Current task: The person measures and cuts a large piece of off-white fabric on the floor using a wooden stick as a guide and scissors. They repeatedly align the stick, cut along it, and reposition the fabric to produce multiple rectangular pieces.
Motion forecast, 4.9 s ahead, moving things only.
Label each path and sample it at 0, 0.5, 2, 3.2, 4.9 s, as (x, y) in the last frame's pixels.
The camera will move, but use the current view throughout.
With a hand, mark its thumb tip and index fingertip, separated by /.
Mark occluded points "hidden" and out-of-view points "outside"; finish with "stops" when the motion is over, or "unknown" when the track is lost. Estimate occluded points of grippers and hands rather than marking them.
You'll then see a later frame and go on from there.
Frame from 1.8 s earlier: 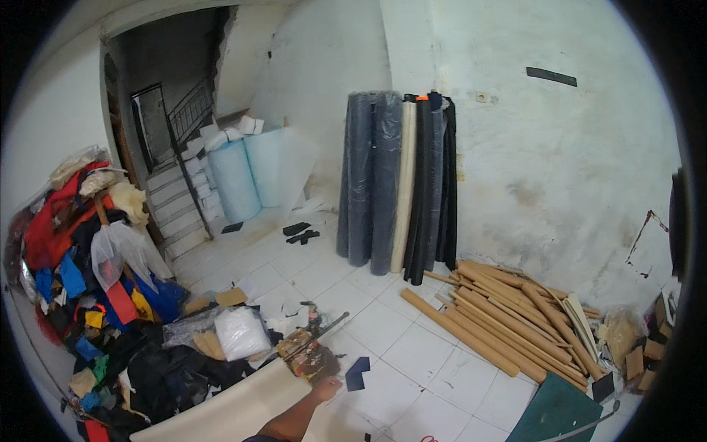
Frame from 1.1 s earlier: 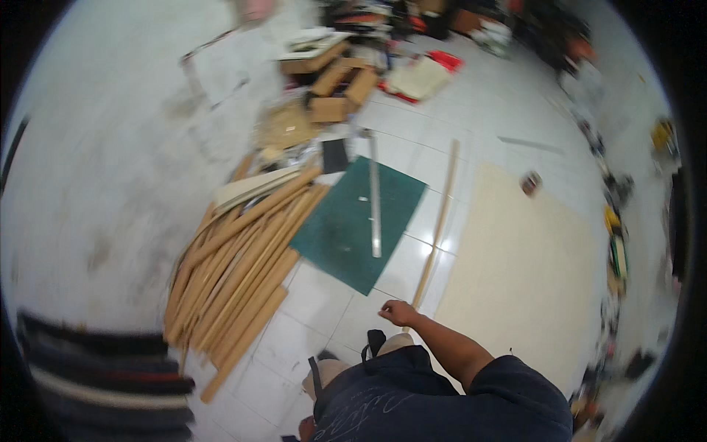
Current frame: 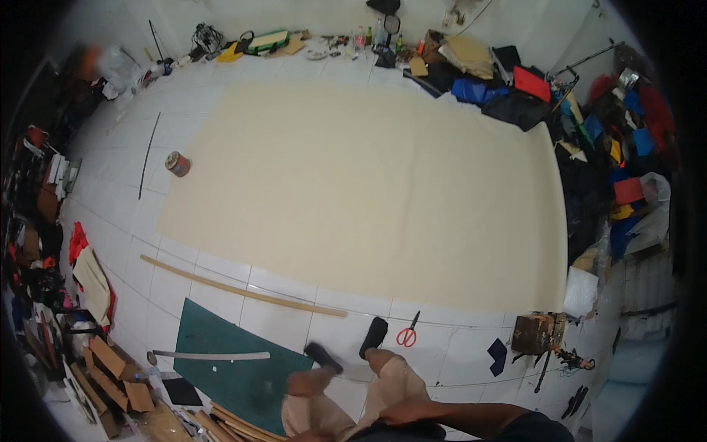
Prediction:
long wooden stick: (241, 292) (241, 292) (326, 211) (303, 222) (335, 280)
left hand: outside/(335, 439) (275, 299)/(272, 298) (290, 255)/(276, 247) (301, 260)/(287, 253) (391, 279)/(392, 275)
right hand: (387, 424)/(382, 420) (330, 325)/(329, 314) (356, 251)/(360, 241) (370, 274)/(372, 262) (403, 341)/(409, 345)

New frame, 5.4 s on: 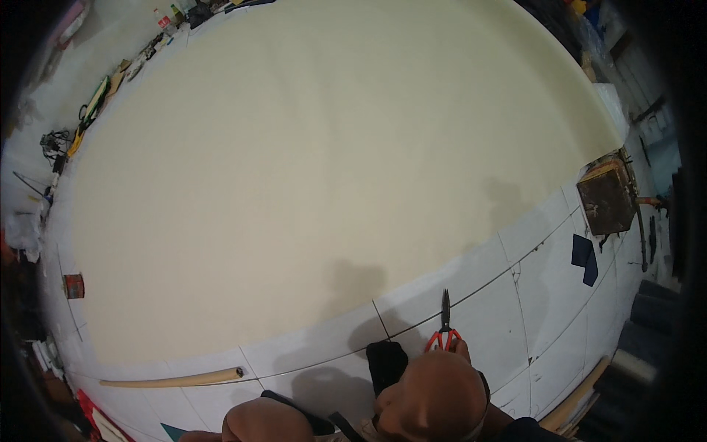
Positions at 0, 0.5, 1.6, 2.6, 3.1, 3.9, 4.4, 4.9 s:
orange-handled scissors: (445, 328) (446, 329) (391, 336) (384, 328) stops
right hand: (437, 344)/(448, 346) (439, 349)/(453, 340) (387, 342)/(388, 349) (378, 336)/(384, 346) stops

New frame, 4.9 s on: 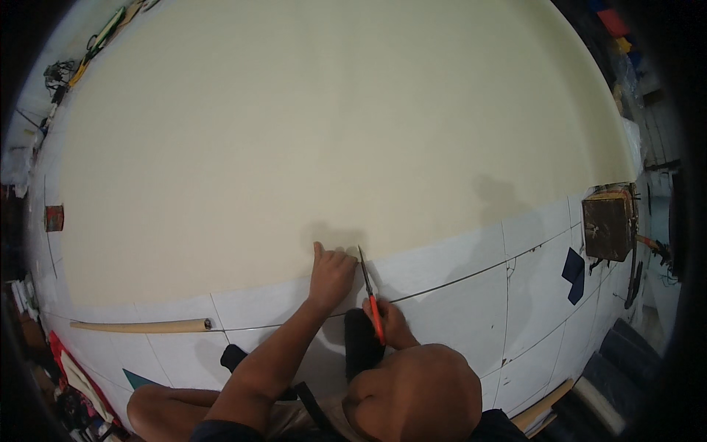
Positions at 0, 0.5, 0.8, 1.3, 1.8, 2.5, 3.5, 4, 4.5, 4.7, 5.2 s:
orange-handled scissors: (371, 296) (367, 285) (363, 267) (361, 251) (356, 232) (341, 174) (314, 85) (314, 60) (318, 69) (316, 68) (304, 31)
left hand: (351, 266)/(353, 263) (351, 264)/(351, 262) (354, 267)/(355, 263) (355, 289)/(352, 265) (353, 289)/(350, 266) (348, 290)/(352, 265) (357, 305)/(353, 275) (339, 199)/(326, 172) (328, 107)/(301, 88) (328, 113)/(304, 93) (328, 126)/(304, 106)
right hand: (366, 305)/(368, 312) (362, 293)/(364, 299) (358, 273)/(361, 282) (355, 259)/(360, 272) (349, 236)/(356, 253) (335, 172)/(348, 204) (304, 82)/(323, 107) (304, 58)/(318, 82) (309, 63)/(318, 93) (309, 64)/(317, 90) (296, 30)/(308, 47)

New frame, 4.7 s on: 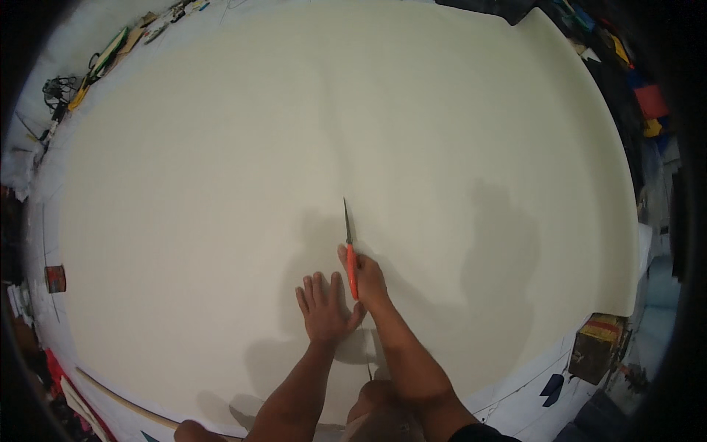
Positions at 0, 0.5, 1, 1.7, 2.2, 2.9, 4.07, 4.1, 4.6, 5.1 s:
orange-handled scissors: (350, 246) (330, 152) (324, 94) (325, 80) (316, 36) (308, 8) (405, 187) (404, 187) (477, 356) outside
left hand: (359, 305)/(334, 275) (357, 313)/(332, 286) (361, 319)/(336, 293) (314, 112)/(296, 95) unknown
right hand: (343, 249)/(348, 271) (326, 174)/(340, 201) (316, 105)/(332, 132) (325, 112)/(336, 138) (314, 58)/(321, 81) (303, 16)/(312, 31) (397, 235)/(414, 227) (394, 233)/(412, 224) (444, 333)/(462, 319) (399, 437)/(405, 434)

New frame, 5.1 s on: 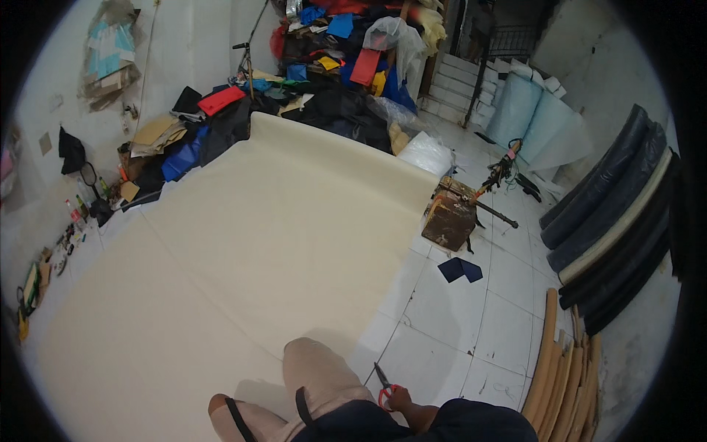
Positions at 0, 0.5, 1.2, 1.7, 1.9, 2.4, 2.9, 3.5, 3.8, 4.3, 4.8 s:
long off-white fabric sheet: (298, 227) (298, 227) (298, 227) (298, 227) (298, 227) (298, 227) (291, 241) (290, 166) (302, 153) (250, 110) (205, 119)
rectangular off-white fabric piece: (138, 354) (138, 354) (186, 401) (179, 391) (169, 390) (144, 383) stops
left hand: outside outside outside outside outside outside outside (274, 228)/(260, 251) (275, 226)/(273, 233) (162, 177)/(170, 180) (115, 158)/(129, 166)
right hand: (387, 400)/(391, 396) (331, 332)/(330, 321) (312, 410)/(308, 406) (319, 411)/(314, 407) (308, 413)/(302, 408) (331, 344)/(328, 335) (352, 312)/(355, 321) (371, 254)/(368, 250) (364, 212)/(374, 217) (291, 117)/(298, 118) (114, 246)/(178, 268)

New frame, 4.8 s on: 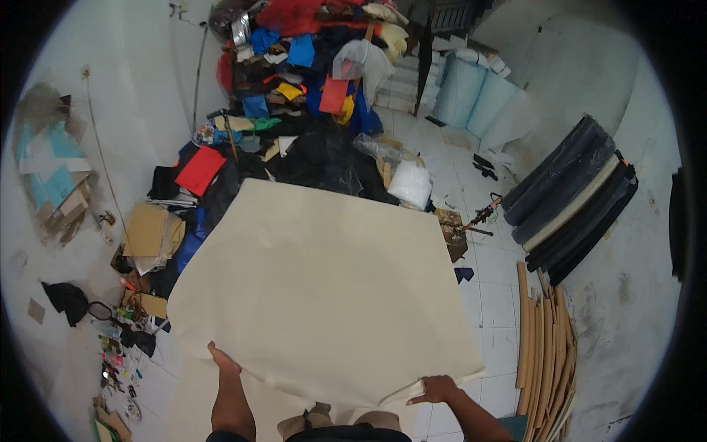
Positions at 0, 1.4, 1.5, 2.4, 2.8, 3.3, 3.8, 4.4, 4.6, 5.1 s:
long off-white fabric sheet: (326, 287) outside outside hidden hidden hidden outside outside stops
left hand: (215, 339)/(228, 333) outside outside unknown
right hand: (410, 404)/(423, 386) outside outside unknown

